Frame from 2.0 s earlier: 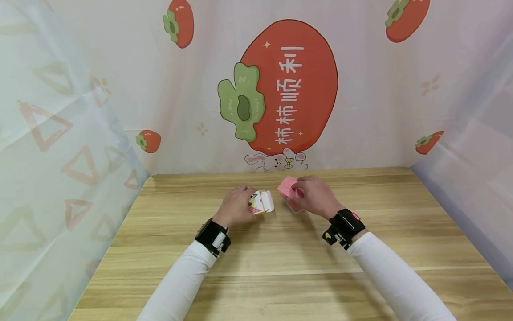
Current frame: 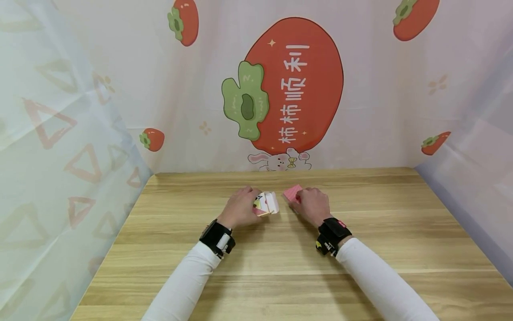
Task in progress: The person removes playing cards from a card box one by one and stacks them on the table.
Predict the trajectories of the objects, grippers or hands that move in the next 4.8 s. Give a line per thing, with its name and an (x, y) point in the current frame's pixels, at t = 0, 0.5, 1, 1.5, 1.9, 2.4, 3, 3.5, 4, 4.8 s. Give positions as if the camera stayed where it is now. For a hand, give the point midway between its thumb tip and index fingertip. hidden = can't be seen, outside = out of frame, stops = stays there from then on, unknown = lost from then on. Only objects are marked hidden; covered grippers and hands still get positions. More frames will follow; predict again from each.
left hand: (257, 207) (257, 207) (259, 207) (265, 208) (266, 204) (268, 206) (268, 205) (264, 205) stops
right hand: (291, 203) (292, 204) (293, 200) (280, 197) (276, 203) (278, 206) (278, 206) (286, 203) (290, 202) (280, 212)

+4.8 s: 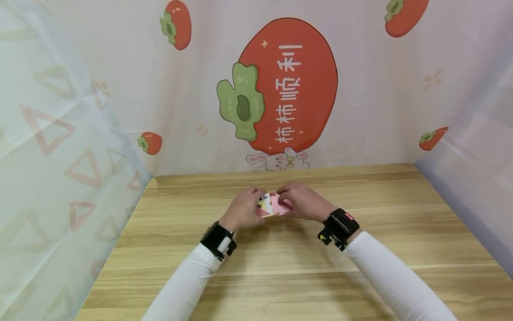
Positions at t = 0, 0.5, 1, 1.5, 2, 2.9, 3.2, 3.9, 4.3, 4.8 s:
pink-backed playing card: (281, 203) (288, 201) (295, 185) (296, 189) (293, 191) (292, 192) (292, 193) (292, 193) (290, 193) hidden
right hand: (277, 212) (288, 207) (294, 194) (293, 199) (289, 203) (290, 203) (289, 203) (289, 202) (289, 200) (271, 199)

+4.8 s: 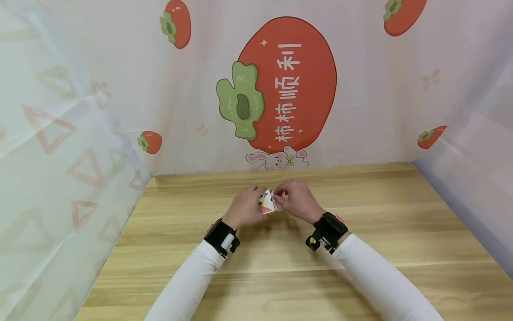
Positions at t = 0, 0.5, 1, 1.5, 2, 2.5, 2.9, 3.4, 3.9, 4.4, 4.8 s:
pink-backed playing card: hidden hidden (280, 198) (282, 198) (279, 199) (280, 199) (279, 197) (292, 189) stops
left hand: (263, 204) (266, 205) (266, 204) (262, 202) (261, 200) (262, 199) (260, 199) stops
right hand: (271, 198) (275, 204) (277, 205) (284, 199) (271, 202) (272, 203) (278, 203) (291, 198) (295, 197) (292, 203) (290, 202)

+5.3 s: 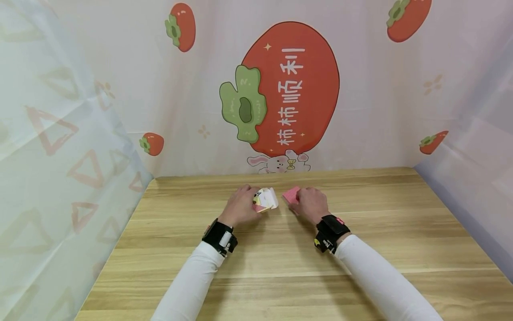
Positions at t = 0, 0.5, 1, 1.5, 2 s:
right hand: (291, 205) (291, 205) (292, 202) (300, 203) (306, 205)

